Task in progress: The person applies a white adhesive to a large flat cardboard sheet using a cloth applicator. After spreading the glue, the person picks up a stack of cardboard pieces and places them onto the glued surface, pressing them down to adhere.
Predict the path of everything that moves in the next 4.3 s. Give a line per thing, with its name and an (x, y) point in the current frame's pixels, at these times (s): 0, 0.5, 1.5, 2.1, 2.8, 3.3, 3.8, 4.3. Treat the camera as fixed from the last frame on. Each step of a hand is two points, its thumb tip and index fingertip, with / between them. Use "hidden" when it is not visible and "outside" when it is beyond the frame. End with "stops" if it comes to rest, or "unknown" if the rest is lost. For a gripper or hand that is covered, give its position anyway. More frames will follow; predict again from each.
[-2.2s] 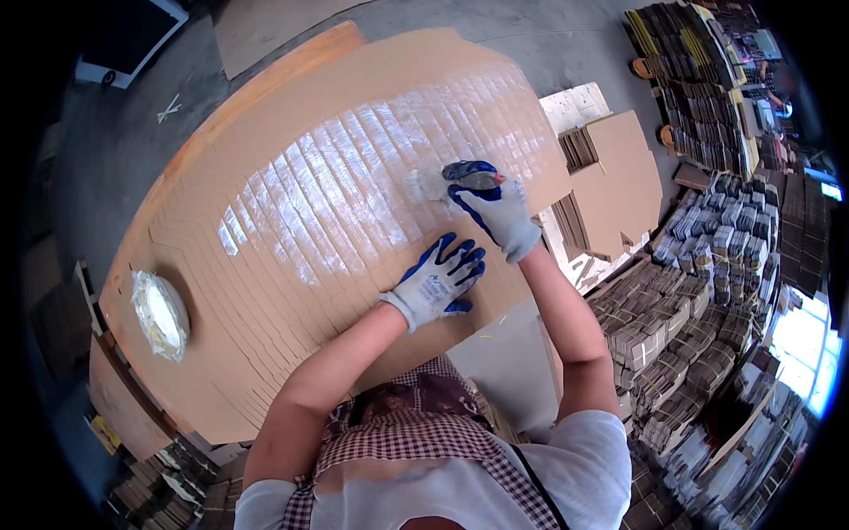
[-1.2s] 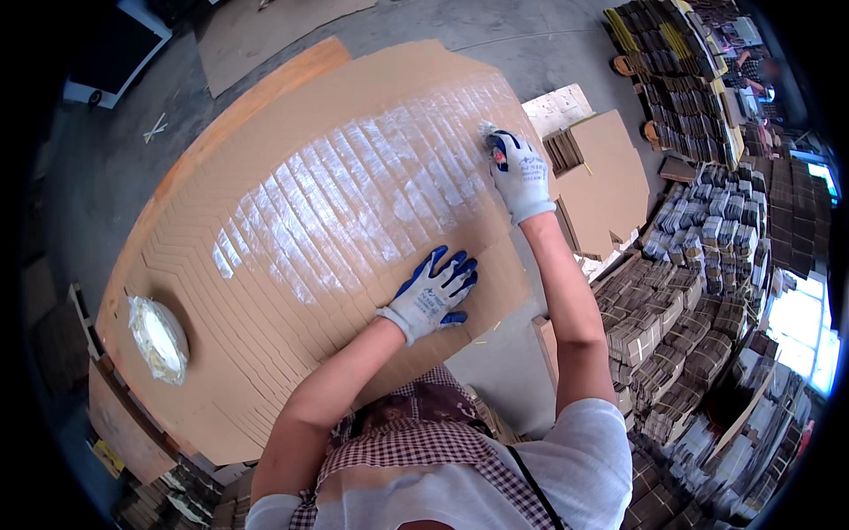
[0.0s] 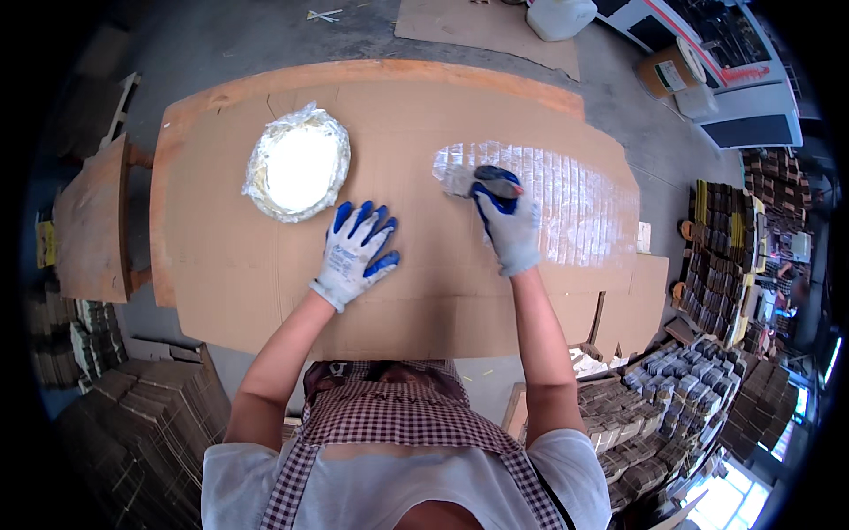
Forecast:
glue brush with red-tipped handle: (480, 183) (388, 150) (383, 171) (412, 156) (388, 243) (463, 253) (487, 243) (329, 169)
left hand: (393, 257)/(393, 223) (382, 254)/(381, 222) (376, 250)/(373, 217) (369, 249)/(367, 214) (359, 242)/(365, 214) (356, 237)/(362, 213) (359, 239)/(361, 215) (369, 246)/(366, 222)
right hand: (477, 192)/(487, 172) (388, 167)/(399, 142) (417, 160)/(403, 170) (408, 161)/(431, 145) (376, 254)/(390, 228) (453, 261)/(472, 242) (472, 252)/(490, 234) (322, 187)/(332, 162)

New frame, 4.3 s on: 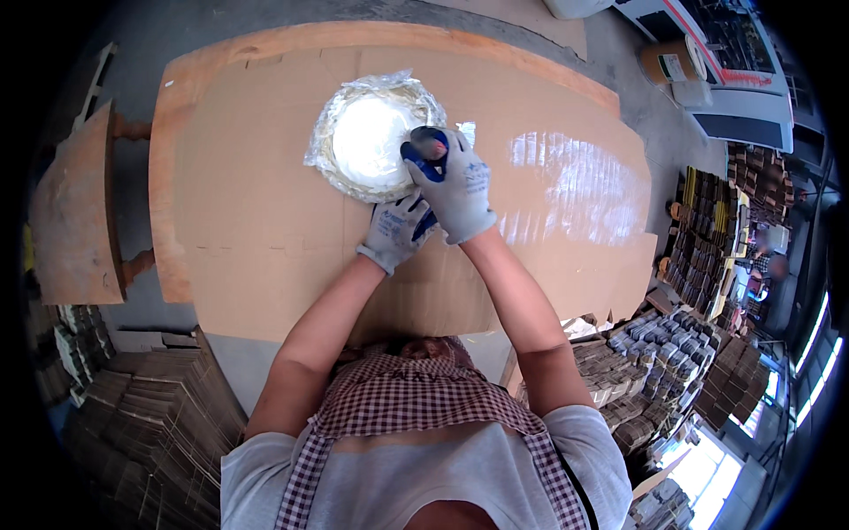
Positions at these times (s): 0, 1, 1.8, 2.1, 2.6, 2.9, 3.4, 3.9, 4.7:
glue brush with red-tipped handle: (423, 143) (522, 151) (517, 190) (535, 203) (511, 223) (519, 202) (477, 158) (492, 133) (508, 167)
right hand: (413, 162)/(427, 136) (517, 171)/(520, 145) (498, 199)/(515, 179) (516, 211)/(532, 193) (520, 235)/(525, 212) (509, 212)/(523, 191) (473, 168)/(485, 146) (479, 144)/(493, 126) (503, 180)/(512, 157)

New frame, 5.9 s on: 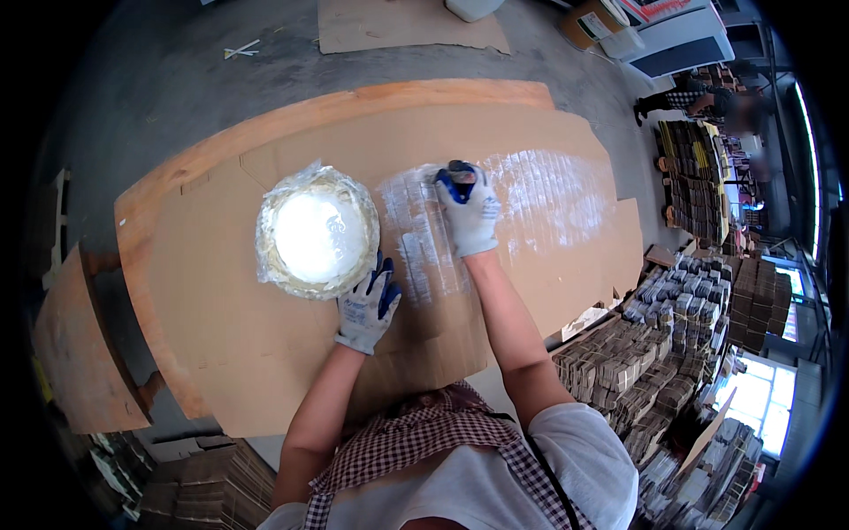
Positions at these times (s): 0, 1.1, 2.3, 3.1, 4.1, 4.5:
glue brush with red-tipped handle: (454, 176) (459, 159) (422, 222) (407, 178) (429, 267) (429, 298)
right hand: (442, 183)/(461, 166) (450, 164)/(471, 151) (415, 238)/(418, 213) (396, 192)/(406, 168) (420, 279)/(426, 255) (426, 310)/(428, 286)

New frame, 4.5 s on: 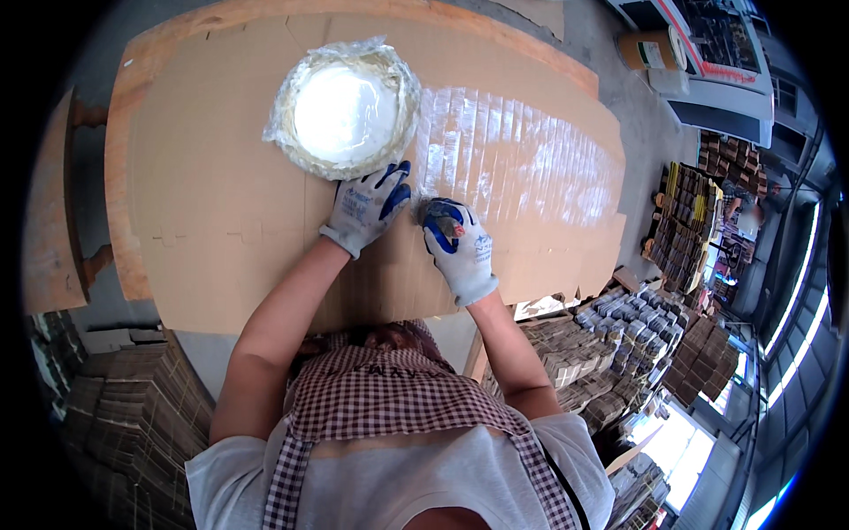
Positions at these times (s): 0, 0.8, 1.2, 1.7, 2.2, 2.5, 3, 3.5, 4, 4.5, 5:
glue brush with red-tipped handle: (436, 217) (435, 226) (436, 202) (444, 177) (449, 161) (474, 156) (452, 145) (455, 129) (459, 117) (469, 211) (442, 228)
right hand: (429, 229)/(439, 204) (423, 238)/(433, 212) (424, 217)/(434, 191) (432, 185)/(447, 157) (436, 170)/(447, 145) (455, 164)/(472, 140) (444, 173)/(443, 144) (456, 148)/(458, 121) (456, 140)/(454, 116) (454, 223)/(467, 200) (438, 240)/(447, 216)

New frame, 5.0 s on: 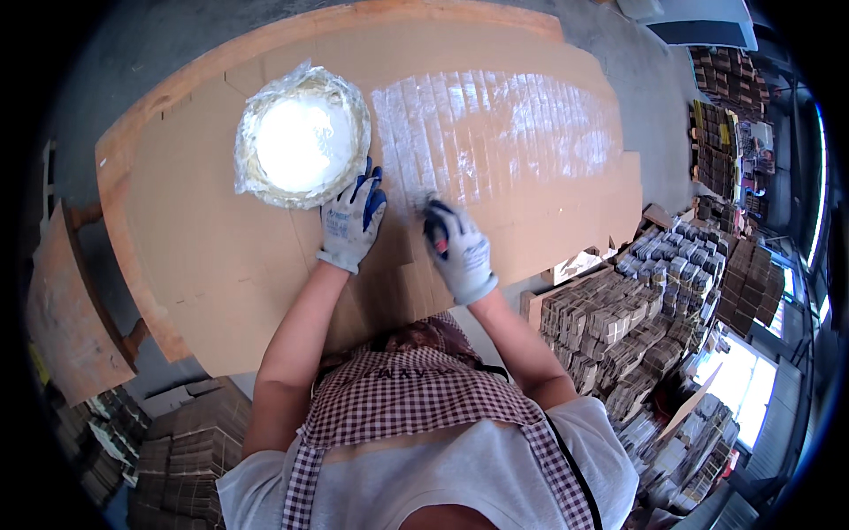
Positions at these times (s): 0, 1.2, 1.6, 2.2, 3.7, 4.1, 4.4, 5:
glue brush with red-tipped handle: (432, 221) (464, 209) (466, 184) (484, 141) (506, 115) (499, 145) (513, 167) (472, 199)
right hand: (433, 234)/(433, 209) (457, 243)/(448, 221) (468, 208)/(463, 185) (471, 161)/(479, 137) (495, 123)/(512, 111) (491, 163)/(498, 142) (505, 190)/(511, 167) (482, 223)/(477, 201)

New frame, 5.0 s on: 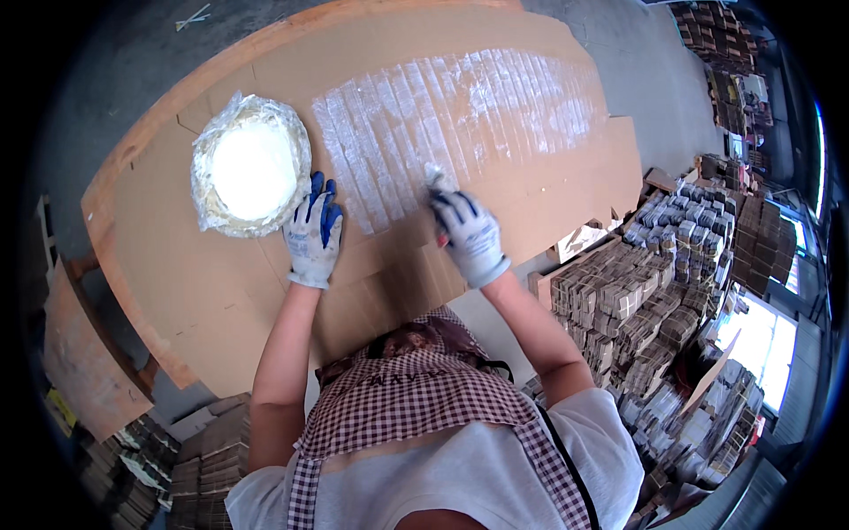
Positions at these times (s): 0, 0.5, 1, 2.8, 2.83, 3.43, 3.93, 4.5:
glue brush with red-tipped handle: (438, 193) (472, 181) (497, 188) (511, 172) (518, 166) (495, 129) (503, 104) (504, 78)
left hand: (334, 211)/(329, 187) (333, 211)/(329, 187) (448, 278)/(454, 245) (470, 251)/(475, 228) (470, 251)/(475, 228) (474, 253)/(478, 228) stops
right hand: (452, 217)/(442, 195) (475, 207)/(467, 187) (496, 210)/(505, 187) (512, 189)/(516, 176) (517, 182)/(522, 170) (497, 126)/(505, 130) (486, 102)/(500, 105) (493, 67)/(507, 71)

